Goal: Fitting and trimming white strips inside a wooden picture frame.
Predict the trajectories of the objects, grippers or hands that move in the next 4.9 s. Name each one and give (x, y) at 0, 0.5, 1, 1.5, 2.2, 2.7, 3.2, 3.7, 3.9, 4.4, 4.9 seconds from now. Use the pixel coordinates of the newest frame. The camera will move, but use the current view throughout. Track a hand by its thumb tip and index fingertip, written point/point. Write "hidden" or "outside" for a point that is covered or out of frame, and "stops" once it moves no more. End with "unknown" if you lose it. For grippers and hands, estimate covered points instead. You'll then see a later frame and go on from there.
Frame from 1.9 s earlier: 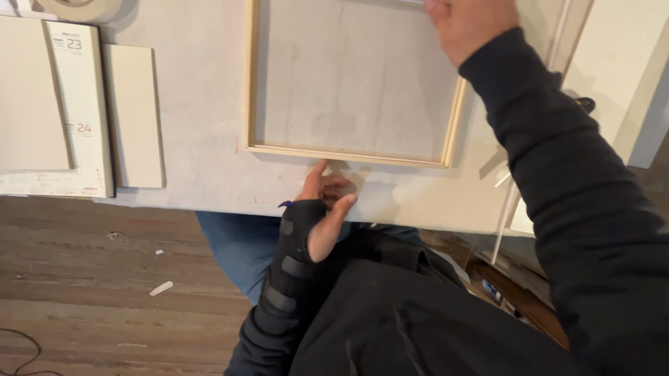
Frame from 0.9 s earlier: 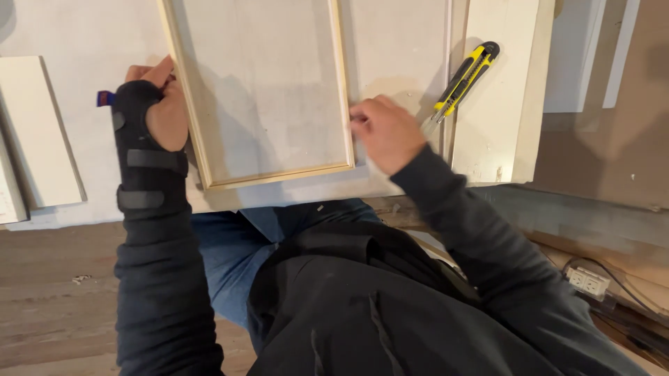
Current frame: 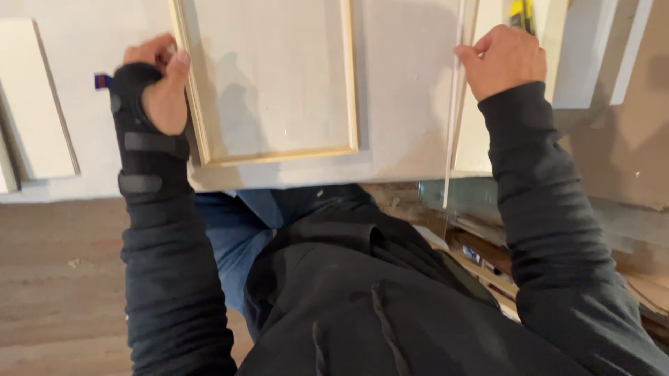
light wooden picture frame: (270, 52) (295, 82) stops
long thin white strip: (457, 57) (464, 86) (446, 97) (422, 113) (385, 136) (365, 126) (380, 124) (384, 118) (395, 126) (402, 131) (439, 144)
yellow and black utility knife: (521, 17) (534, 59) (534, 59) (534, 59) (534, 59) (534, 59) (534, 59) (534, 59) (534, 59) (534, 59) hidden
left hand: (178, 59)/(170, 40) (304, 209)/(303, 209) (182, 241)/(184, 248) (164, 234)/(144, 221) (240, 162)/(228, 124) (232, 157)/(230, 147) (243, 157)/(251, 145) (232, 155)/(226, 134) (236, 153)/(228, 133) (320, 151)/(323, 135) (323, 149)/(324, 143)
right hand: (470, 46)/(490, 46) (479, 45)/(485, 49) (502, 50)/(504, 51) (445, 113)/(437, 107) (393, 141)/(379, 133) (396, 141)/(380, 133) (405, 140)/(389, 131) (407, 128)/(410, 123) (410, 130)/(413, 126) (429, 136)/(428, 132) (458, 149)/(457, 143)

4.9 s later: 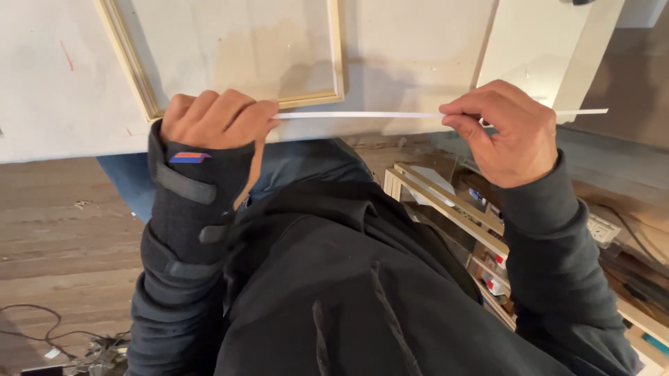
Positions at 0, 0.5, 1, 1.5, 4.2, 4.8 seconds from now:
long thin white strip: (418, 115) (434, 121) (426, 129) (414, 135) (408, 139) (434, 116)
left hand: (271, 121)/(269, 114) (274, 131)/(270, 129) (289, 144)/(285, 139) (278, 141)/(279, 137) (294, 158)/(296, 144) (312, 129)/(316, 119)
right hand: (449, 116)/(449, 107) (460, 120)/(465, 115) (428, 130)/(434, 118) (438, 110)/(423, 112) unknown

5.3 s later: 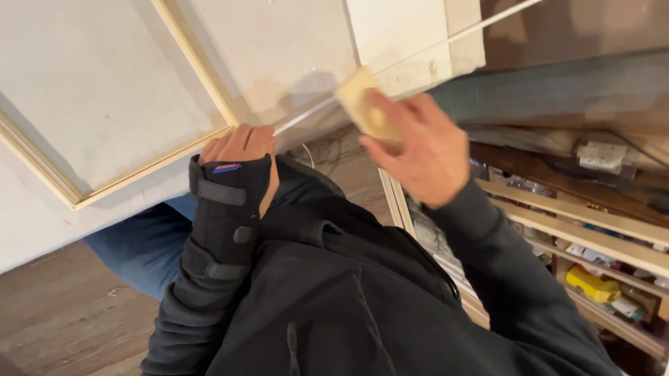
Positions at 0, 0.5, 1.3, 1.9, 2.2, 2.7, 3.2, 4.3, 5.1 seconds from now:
long thin white strip: (397, 64) (385, 76) (379, 69) (375, 70) (372, 70) (370, 67) (368, 67) hidden (417, 69)
flat tan sanding block: (378, 115) (408, 91) (455, 58) (430, 62) (452, 47) (524, 18) (517, 16) hidden (495, 92)
left hand: (273, 141)/(268, 136) (267, 144)/(265, 139) (254, 152)/(253, 148) (245, 162)/(243, 158) (244, 160)/(242, 154) (239, 162)/(239, 156) (235, 165)/(236, 160) (309, 145)/(268, 84) (295, 152)/(291, 142)
right hand: (365, 138)/(375, 92) (395, 109)/(406, 70) (441, 73)/(455, 33) (417, 77)/(425, 33) (441, 59)/(454, 13) (506, 28)/outside (496, 24)/outside unknown

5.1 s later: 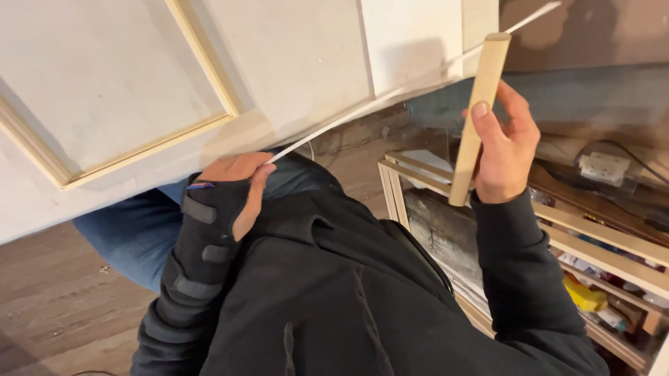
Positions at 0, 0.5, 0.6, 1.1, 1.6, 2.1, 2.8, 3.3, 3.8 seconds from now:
long thin white strip: (397, 92) (394, 83) (391, 84) (388, 87) (384, 84) (385, 102) (380, 111) (390, 117) (391, 126)
flat tan sanding block: (479, 118) (334, 161) (333, 165) (329, 178) (344, 183) (466, 112) (471, 112) (473, 114) (479, 111)
left hand: (269, 169)/(267, 158) (270, 165)/(265, 162) (269, 165)/(265, 161) (269, 167)/(266, 163) (259, 162)/(255, 157) (258, 177)/(253, 171) (246, 188)/(242, 180) (258, 206)/(258, 198) (262, 211)/(266, 204)
right hand: (477, 111)/(479, 86) (330, 183)/(324, 142) (329, 187)/(322, 146) (329, 200)/(318, 163) (347, 207)/(346, 153) (496, 103)/(445, 71) (502, 99)/(455, 70) (508, 97)/(459, 69) (515, 98)/(466, 69)

